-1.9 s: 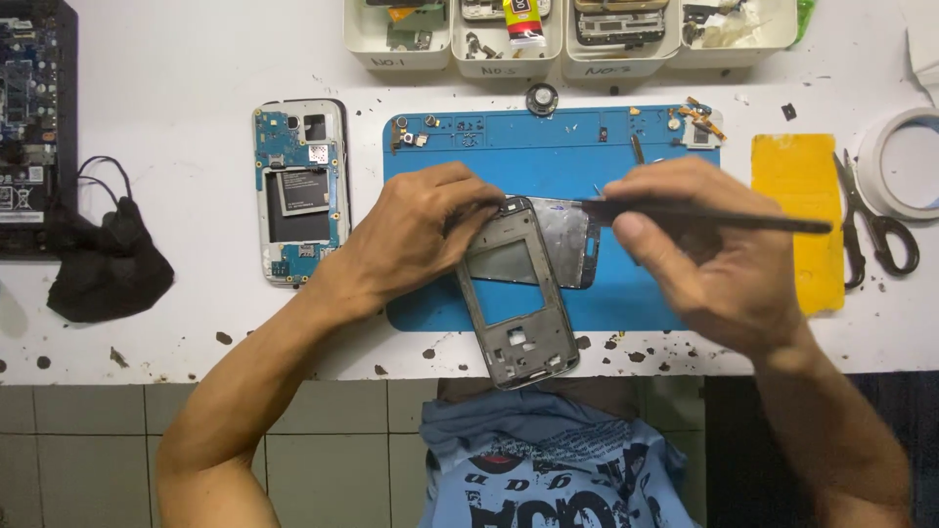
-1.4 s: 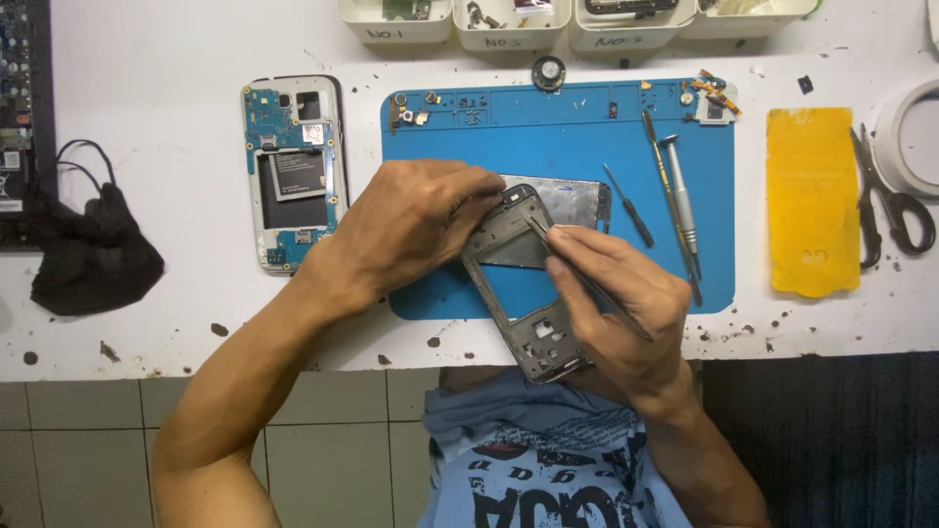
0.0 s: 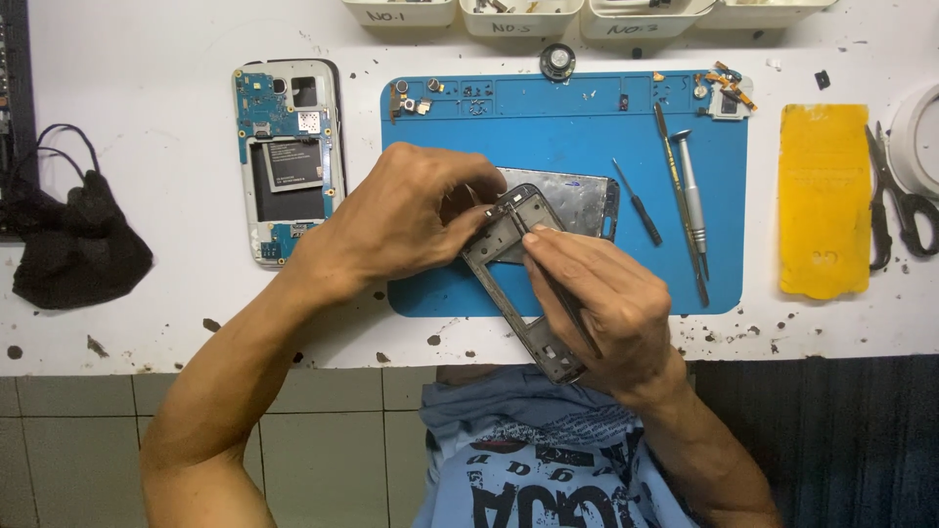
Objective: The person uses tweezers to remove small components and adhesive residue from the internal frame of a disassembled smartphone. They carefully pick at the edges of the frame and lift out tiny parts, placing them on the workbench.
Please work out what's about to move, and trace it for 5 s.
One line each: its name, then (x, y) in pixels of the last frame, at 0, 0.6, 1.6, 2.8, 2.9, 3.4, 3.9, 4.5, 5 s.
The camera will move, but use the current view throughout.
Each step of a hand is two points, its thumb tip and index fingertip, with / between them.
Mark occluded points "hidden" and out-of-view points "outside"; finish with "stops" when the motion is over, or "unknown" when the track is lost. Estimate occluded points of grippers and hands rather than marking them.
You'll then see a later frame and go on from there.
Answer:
black tweezers: (562, 290) (565, 291) (575, 289) (636, 267) (629, 264) (619, 256) (629, 248) (638, 249) (642, 246)
dark smartphone internal frame: (534, 285) (534, 284) (538, 282) (643, 224) (641, 223) (631, 219) (623, 225) stops
left hand: (489, 207)/(507, 191) (491, 208)/(505, 190) (490, 208)/(517, 160) (530, 220)/(547, 169) (525, 222)/(544, 172) (525, 218)/(554, 162) stops
right hand: (528, 261)/(519, 244) (535, 253)/(518, 239) (541, 260)/(531, 248) (601, 264)/(585, 241) (583, 262)/(581, 237) (594, 259)/(579, 235) (583, 240)/(581, 234) (583, 239)/(584, 230) (587, 239)/(588, 230)

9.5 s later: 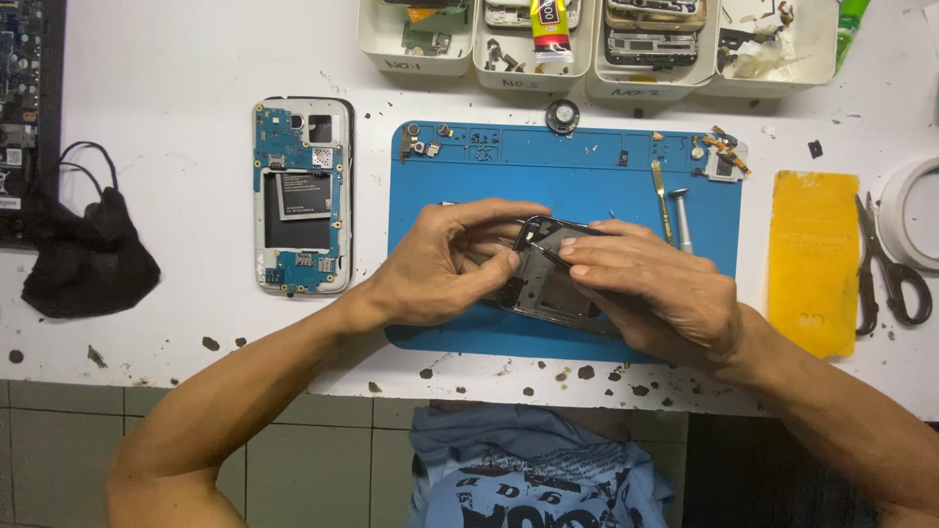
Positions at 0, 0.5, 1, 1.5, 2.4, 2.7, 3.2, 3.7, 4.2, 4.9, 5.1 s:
black tweezers: (616, 298) (617, 298) (619, 297) (624, 302) (616, 299) (617, 300) (620, 300) (626, 296) (640, 290) stops
right hand: (579, 291)/(574, 278) (581, 286)/(576, 276) (581, 288)/(575, 274) (578, 286)/(578, 279) (572, 287)/(569, 272) (576, 289)/(570, 275) (579, 288)/(572, 274) (581, 287)/(576, 274) (588, 282)/(586, 263) (590, 265)/(592, 250) (587, 267)/(593, 247)

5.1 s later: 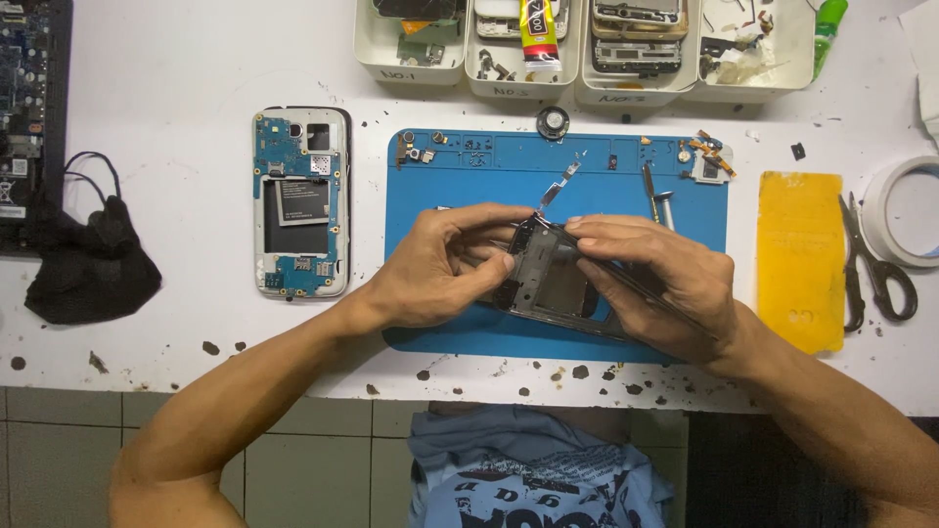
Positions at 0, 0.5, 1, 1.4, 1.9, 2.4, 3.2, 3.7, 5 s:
black tweezers: (631, 283) (639, 271) (659, 279) (643, 306) (622, 322) (638, 325) (841, 198) (787, 200) (706, 293)
dark smartphone internal frame: (609, 286) (611, 285) (611, 291) (609, 292) (617, 298) (614, 294) (607, 190) (561, 102) (555, 97)
left hand: (510, 257)/(538, 216) (507, 257)/(538, 215) (516, 264)/(544, 220) (509, 268)/(539, 229) (509, 273)/(540, 233) (511, 270)/(538, 228) (474, 224)/(477, 170) (432, 199)/(417, 127) (431, 193)/(406, 123)
right hand: (578, 267)/(583, 247) (586, 264)/(593, 236) (599, 266)/(610, 240) (597, 295)/(604, 283) (590, 321)/(579, 298) (605, 318)/(605, 299) (777, 169)/(809, 113) (723, 165)/(741, 142) (675, 273)/(695, 257)

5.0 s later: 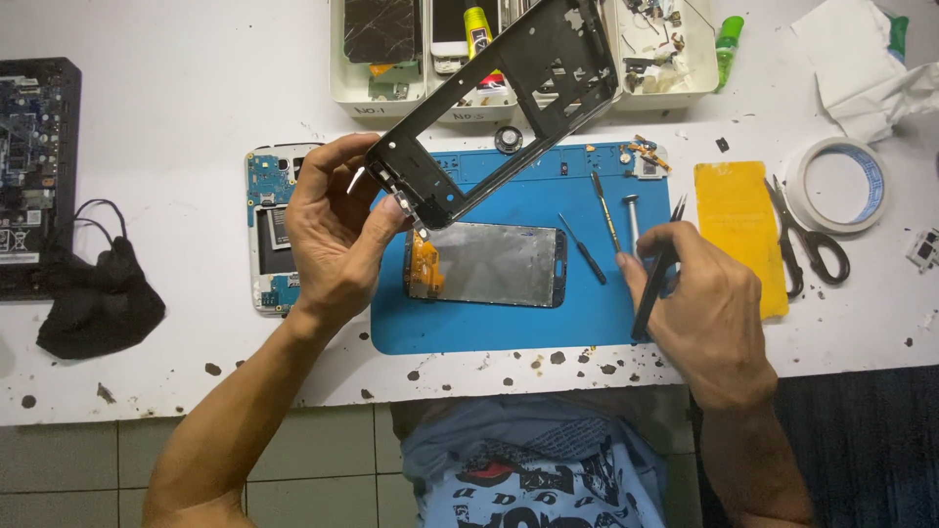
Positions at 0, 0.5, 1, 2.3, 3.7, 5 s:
black tweezers: (657, 273) (626, 286) (621, 289) (771, 291) (773, 129) (773, 142)
dark smartphone internal frame: (496, 113) (495, 113) (494, 106) (539, 145) (649, 147) (666, 103)
left hand: (401, 201)/(375, 144) (404, 201)/(377, 144) (399, 198)/(379, 139) (431, 193)/(429, 125) (584, 150)/(622, 52) (602, 192)/(624, 91)
right hand: (629, 258)/(644, 242) (624, 266)/(627, 262) (599, 272)/(611, 261) (727, 243)/(706, 234) (644, 103)/(700, 116) (636, 139)/(713, 145)

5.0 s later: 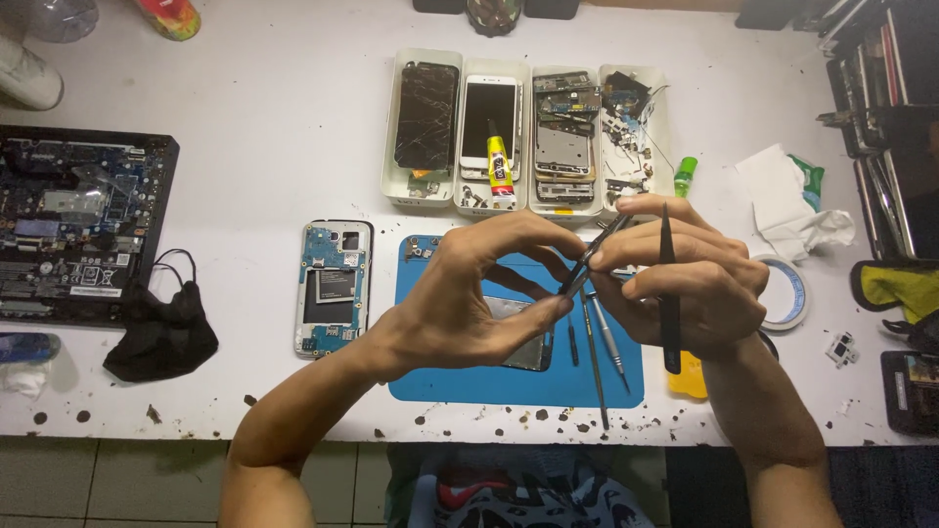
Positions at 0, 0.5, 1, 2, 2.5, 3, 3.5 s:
black tweezers: (669, 290) (651, 282) (675, 292) (663, 262) (677, 271) (683, 250) (680, 294)
dark smartphone internal frame: (609, 260) (585, 277) (609, 259) (574, 296) (584, 309) (595, 313) (603, 296)
left hand: (569, 306)/(583, 253) (563, 276)/(581, 236) (575, 298)/(593, 247) (553, 264)/(565, 250) (557, 270)/(565, 260) (564, 268)/(567, 238) (586, 277)/(571, 219)
right hand: (593, 273)/(634, 289) (588, 280)/(615, 277) (604, 279)/(638, 289) (594, 271)/(623, 215) (595, 270)/(624, 230) (612, 256)/(635, 210) (612, 251)/(609, 192)

